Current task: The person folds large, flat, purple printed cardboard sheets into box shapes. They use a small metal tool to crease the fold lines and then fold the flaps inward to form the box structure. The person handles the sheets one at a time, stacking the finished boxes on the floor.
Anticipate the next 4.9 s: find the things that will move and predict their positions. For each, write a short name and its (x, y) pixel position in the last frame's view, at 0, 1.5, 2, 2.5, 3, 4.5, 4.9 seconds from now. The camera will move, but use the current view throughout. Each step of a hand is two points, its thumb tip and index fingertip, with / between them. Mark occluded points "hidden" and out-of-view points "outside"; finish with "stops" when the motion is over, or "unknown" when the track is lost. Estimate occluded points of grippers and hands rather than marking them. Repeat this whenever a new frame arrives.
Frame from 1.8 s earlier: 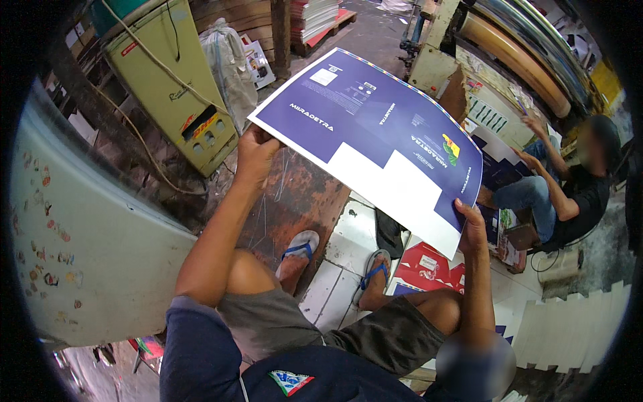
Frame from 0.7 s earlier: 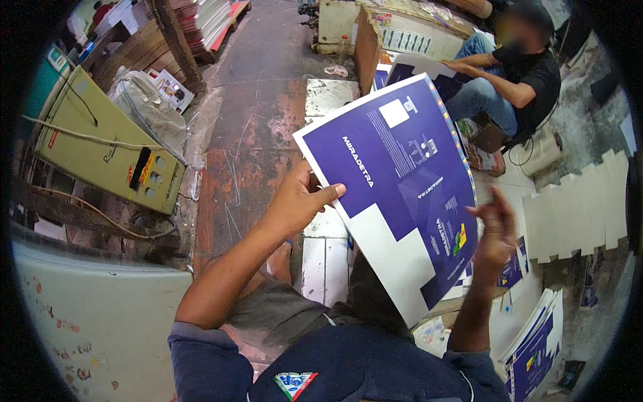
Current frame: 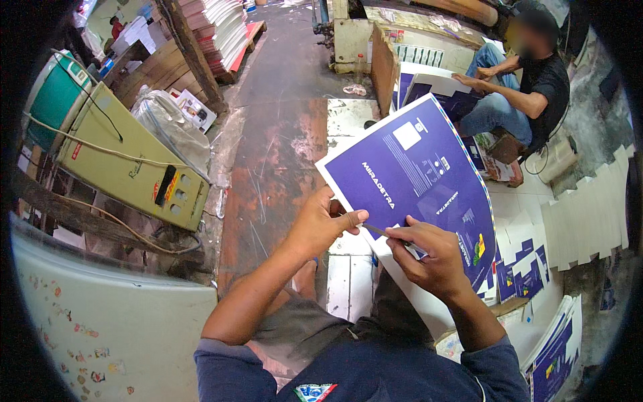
small flat metal blade: (380, 231) (378, 248) (406, 303) (395, 259) (381, 213) (401, 211) (402, 216)
left hand: (364, 215)/(355, 201) (368, 212)/(356, 194) (365, 210)/(353, 194) (347, 206)/(337, 190) (315, 202)/(305, 164) (366, 230)/(365, 218) (349, 200)/(347, 189)
right hand: (394, 243)/(392, 233) (391, 262)/(394, 254) (417, 312)/(412, 304) (368, 265)/(386, 220) (364, 263)/(383, 227) (388, 257)/(400, 224) (390, 261)/(400, 231)

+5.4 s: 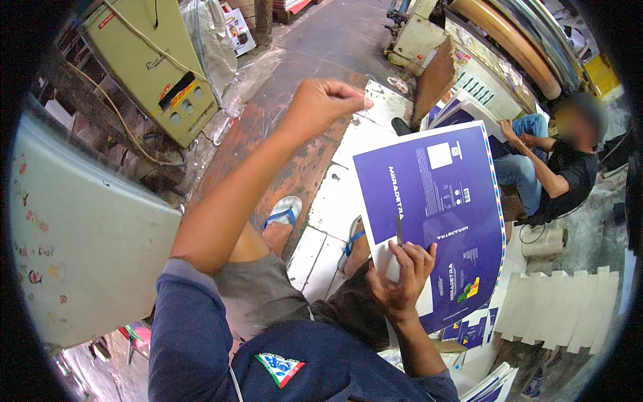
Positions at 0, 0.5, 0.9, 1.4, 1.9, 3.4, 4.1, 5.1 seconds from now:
purple and white printed cardboard sheet: (440, 229) (422, 217) (403, 162) (410, 197) (411, 240) (413, 241) (417, 243) (494, 243)
small flat metal blade: (399, 229) (407, 215) (421, 228) (443, 235) (430, 252) (365, 299) (415, 257) hidden
left hand: (365, 103)/(360, 104) (354, 179)/(368, 175) (353, 148)/(350, 136) (383, 242)/(384, 209) (377, 265)/(383, 243) (371, 269)/(378, 250) (346, 178)/(342, 171) (415, 237)/(428, 216)
right hand: (375, 267)/(393, 245) (371, 252)/(399, 230) (391, 263)/(416, 243) (428, 258)/(435, 247) (427, 268)/(435, 253) (378, 315)/(375, 309) (405, 285)/(412, 272) (500, 301)/(486, 270)

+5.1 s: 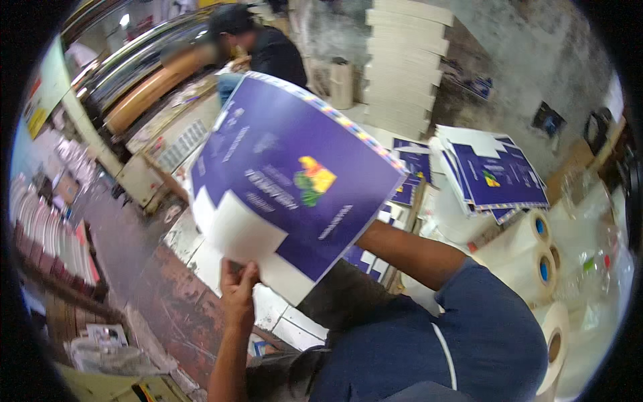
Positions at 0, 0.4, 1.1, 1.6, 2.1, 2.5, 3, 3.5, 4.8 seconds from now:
purple and white printed cardboard sheet: (271, 176) (271, 192) (492, 146) (477, 159) stops
bunch of red printed cardboard sheets: (297, 224) (297, 224) (297, 224) (297, 224) (297, 224) (297, 224) (297, 224) (306, 191) (272, 221)
left hand: (225, 283)/(215, 267) (232, 271)/(221, 250) (235, 260)/(225, 244) (218, 272)/(209, 259) (209, 315)/(206, 309) (253, 278)/(242, 270) (266, 255)/(261, 250) (275, 235)/(280, 223) (219, 275)/(245, 273)
right hand: (290, 191)/(264, 207) (326, 132)/(307, 149) (527, 158)/(524, 158) (495, 108)/(496, 96) (351, 253)/(349, 246) (368, 285)/(368, 279) (374, 287)/(375, 282) (357, 275)/(358, 282) (232, 252)/(262, 269)

